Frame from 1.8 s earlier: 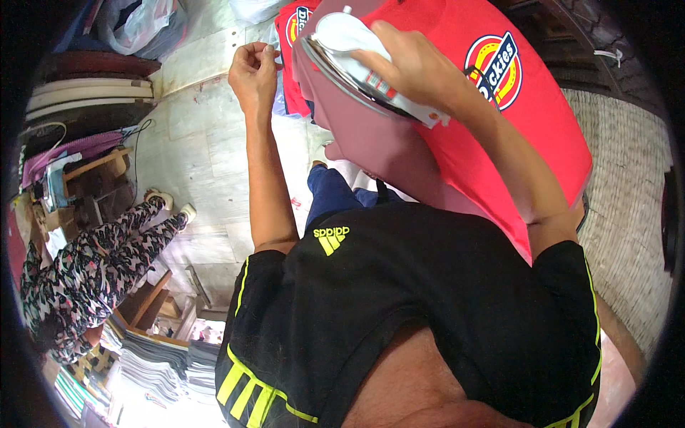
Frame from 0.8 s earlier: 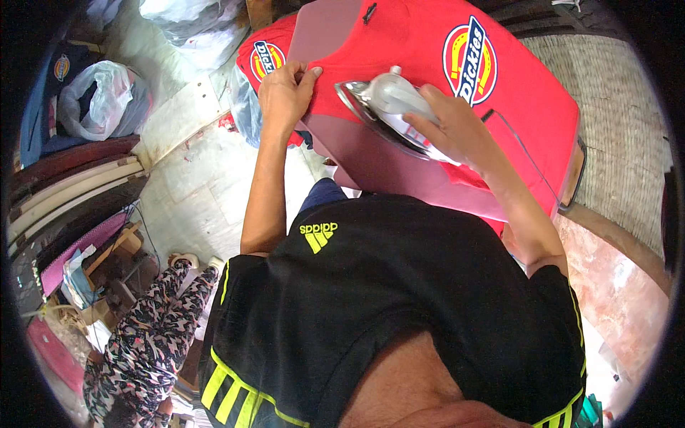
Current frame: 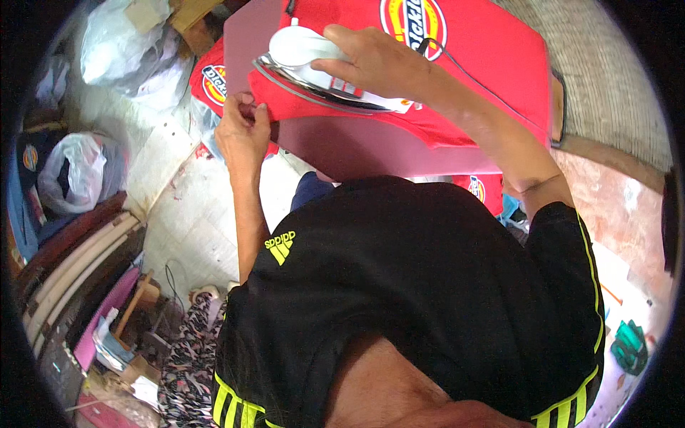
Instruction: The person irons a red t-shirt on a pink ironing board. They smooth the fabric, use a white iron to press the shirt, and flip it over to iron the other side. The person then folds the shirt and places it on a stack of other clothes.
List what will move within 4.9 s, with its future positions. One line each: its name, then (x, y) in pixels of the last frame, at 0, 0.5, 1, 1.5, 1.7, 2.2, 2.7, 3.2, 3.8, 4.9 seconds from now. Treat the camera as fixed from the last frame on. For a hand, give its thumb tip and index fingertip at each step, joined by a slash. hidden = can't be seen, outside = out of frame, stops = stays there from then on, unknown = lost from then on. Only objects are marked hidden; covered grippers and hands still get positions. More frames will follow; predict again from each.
white electric iron: (326, 77) (504, 148) (448, 113) (453, 131) (459, 121) (439, 127) (492, 132) (497, 49) (522, 105) (535, 140)
red sleeveless Dickies t-shirt: (449, 53) (443, 62) (429, 72) (415, 79) (368, 86) (420, 83) (423, 62) stops
left hand: (262, 105)/(250, 101) (417, 141)/(419, 120) (414, 156)/(417, 150) (408, 154)/(411, 149) (405, 152)/(410, 145) (403, 153)/(405, 150) (427, 143)/(429, 119) (473, 146)/(481, 111) (479, 153)/(491, 142) (460, 124)/(443, 95)
right hand: (319, 67)/(331, 46) (512, 137)/(514, 134) (458, 120)/(461, 99) (459, 138)/(462, 114) (463, 121)/(468, 110) (443, 138)/(443, 115) (500, 129)/(499, 125) (507, 27)/(507, 29) (528, 98)/(532, 88) (539, 136)/(541, 125)

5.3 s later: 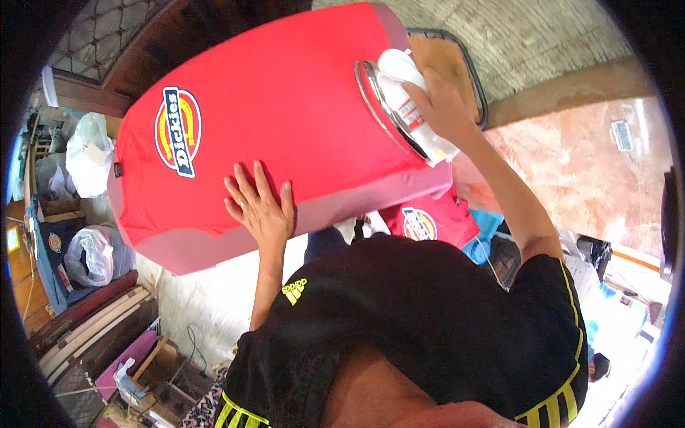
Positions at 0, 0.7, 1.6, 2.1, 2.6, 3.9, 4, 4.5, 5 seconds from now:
white electric iron: (405, 107) (315, 84) (250, 119) (375, 24) (358, 132) (467, 126) (472, 111) (460, 89) (463, 84)
red sleeveless Dickies t-shirt: (257, 123) (257, 123) (257, 123) (257, 123) (257, 123) (257, 123) (257, 123) (257, 134) (254, 140)
left hand: (287, 183)/(256, 162) (261, 176)/(232, 152) (265, 177)/(229, 156) (262, 175)/(225, 156) (254, 169)/(220, 152) (372, 121)/(378, 104) (389, 109)/(399, 96) (390, 91)/(403, 88) (389, 74)/(391, 64)
right hand: (408, 85)/(419, 76) (309, 63)/(331, 60) (244, 110)/(262, 93) outside (352, 118)/(366, 103) (476, 104)/(483, 105) (479, 86)/(487, 91) (472, 74)/(469, 60) (378, 122)/(374, 100)

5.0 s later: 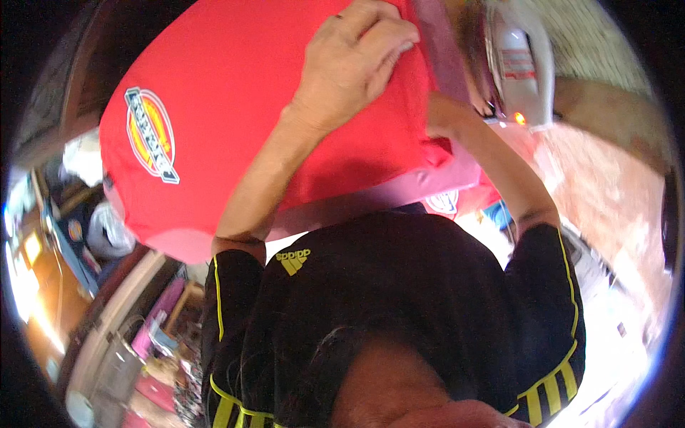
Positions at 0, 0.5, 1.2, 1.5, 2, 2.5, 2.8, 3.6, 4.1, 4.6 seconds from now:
red sleeveless Dickies t-shirt: (241, 118) (247, 105) (252, 100) (247, 95) (255, 137) (277, 130) (275, 117) (253, 134) (255, 134) (291, 144)
left hand: (406, 46)/(408, 31) (305, 130)/(282, 106) (144, 210)/(132, 217) (137, 217)/(144, 217) (148, 262)/(156, 267) (161, 238)/(159, 237) (121, 180)/(120, 179) (118, 172)/(116, 173) (121, 190)/(118, 187) (167, 194)/(155, 188)
right hand: (390, 100)/(386, 69) (438, 125)/(430, 91) (461, 159)/(457, 132) (466, 149)/(458, 135) (521, 227)/(517, 223) (444, 188)/(440, 172) (202, 86)/(198, 67) (169, 80)/(165, 73) (124, 179)/(116, 180) (116, 188)/(110, 190)

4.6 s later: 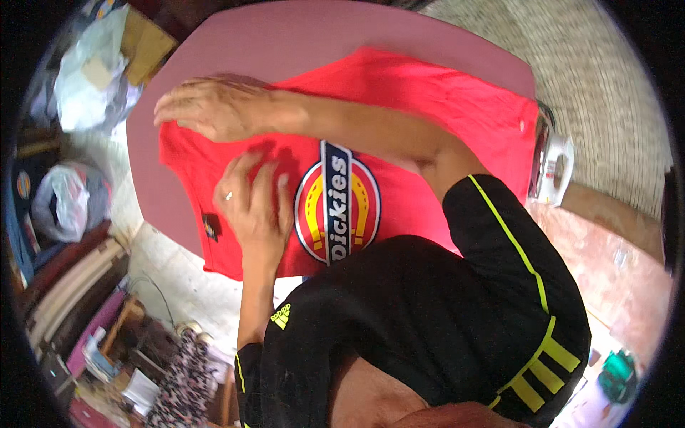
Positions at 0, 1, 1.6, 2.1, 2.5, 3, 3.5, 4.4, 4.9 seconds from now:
white electric iron: (552, 168) (552, 168) (544, 170) (544, 175) (502, 221) (523, 149) (518, 124) (507, 124) (510, 131)
red sleeveless Dickies t-shirt: (385, 177) (375, 164) (389, 157) stops
left hand: (282, 177)/(271, 161) (353, 43)/(347, 38) (505, 129)/(513, 104) (503, 123)/(512, 102) (502, 114)/(512, 99) (497, 97)/(508, 88) (486, 88)/(493, 69) (439, 49)/(438, 26) (444, 54)/(444, 31)
right hand: (183, 128)/(166, 126) (521, 100)/(522, 95) (555, 130)/(563, 123) (561, 167)/(560, 165) (525, 219)/(535, 208) (544, 135)/(548, 134) (541, 103)/(543, 104) (517, 97)/(519, 86) (532, 107)/(535, 104)

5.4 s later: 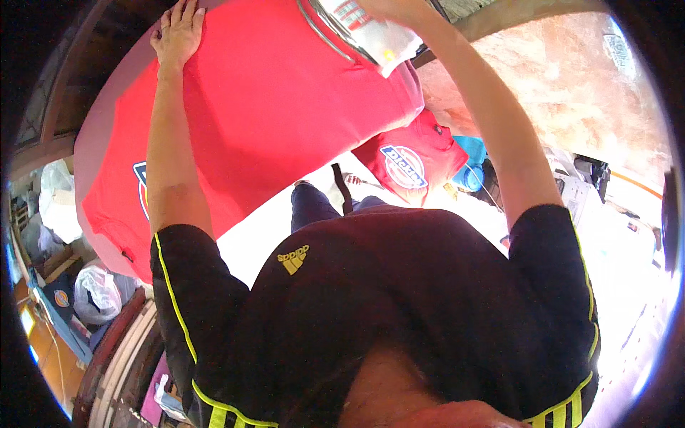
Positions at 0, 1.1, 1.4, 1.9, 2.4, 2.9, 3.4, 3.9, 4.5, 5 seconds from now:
white electric iron: (358, 24) outside (278, 11) (169, 48) (151, 64) (149, 86) (235, 54) (202, 91) (239, 98) (242, 109)
red sleeveless Dickies t-shirt: (230, 123) (230, 123) (232, 135) (212, 144) (208, 143) (205, 147) (219, 153) stops
left hand: (197, 15)/(187, 4) (182, 49)/(172, 44) (143, 90)/(136, 95) (126, 99)/(123, 97) (114, 115)/(111, 110) (113, 143)/(106, 145) (165, 166)/(136, 181) (160, 168)/(132, 182) (166, 170)/(141, 174) (167, 174)/(140, 175)
right hand: outside outside outside (149, 46)/(158, 24) (127, 62)/(139, 41) (122, 91)/(131, 71) (210, 51)/(216, 32) (171, 100)/(178, 76) (228, 92)/(230, 70) (231, 107)/(231, 83)

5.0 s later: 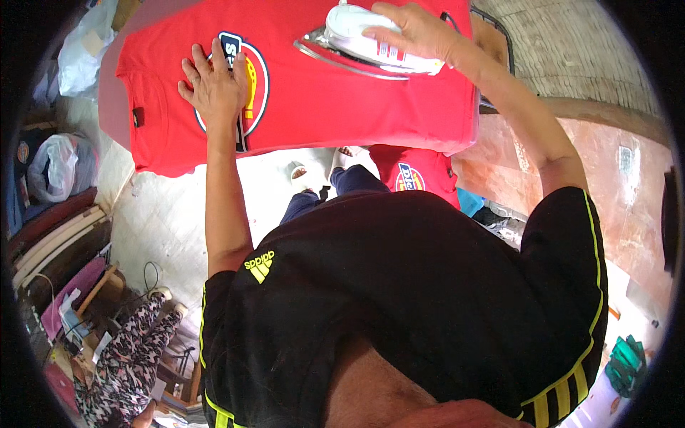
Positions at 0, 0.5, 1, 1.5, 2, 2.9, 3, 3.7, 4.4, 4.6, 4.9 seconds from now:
white electric iron: (367, 47) (377, 28) outside outside outside outside outside (139, 35) (154, 32) (168, 24) (201, 1)
red sleeveless Dickies t-shirt: (298, 83) (298, 83) (298, 83) (297, 69) (296, 74) (290, 57) (286, 56) (257, 44) (275, 47) (287, 49) (294, 60)
left hand: (241, 56)/(214, 40) (240, 56)/(213, 42) (239, 58)/(211, 44) outside outside (137, 40)/(132, 48) (134, 40)/(130, 47) (128, 63)/(119, 67) (124, 69)/(116, 75) (121, 62)/(121, 66) (137, 46)/(127, 63)
right hand: (365, 38)/(373, 25) (374, 17)/(386, 7) outside outside outside outside outside (116, 29)/(134, 12) (127, 34)/(141, 14) (145, 26)/(156, 6) outside

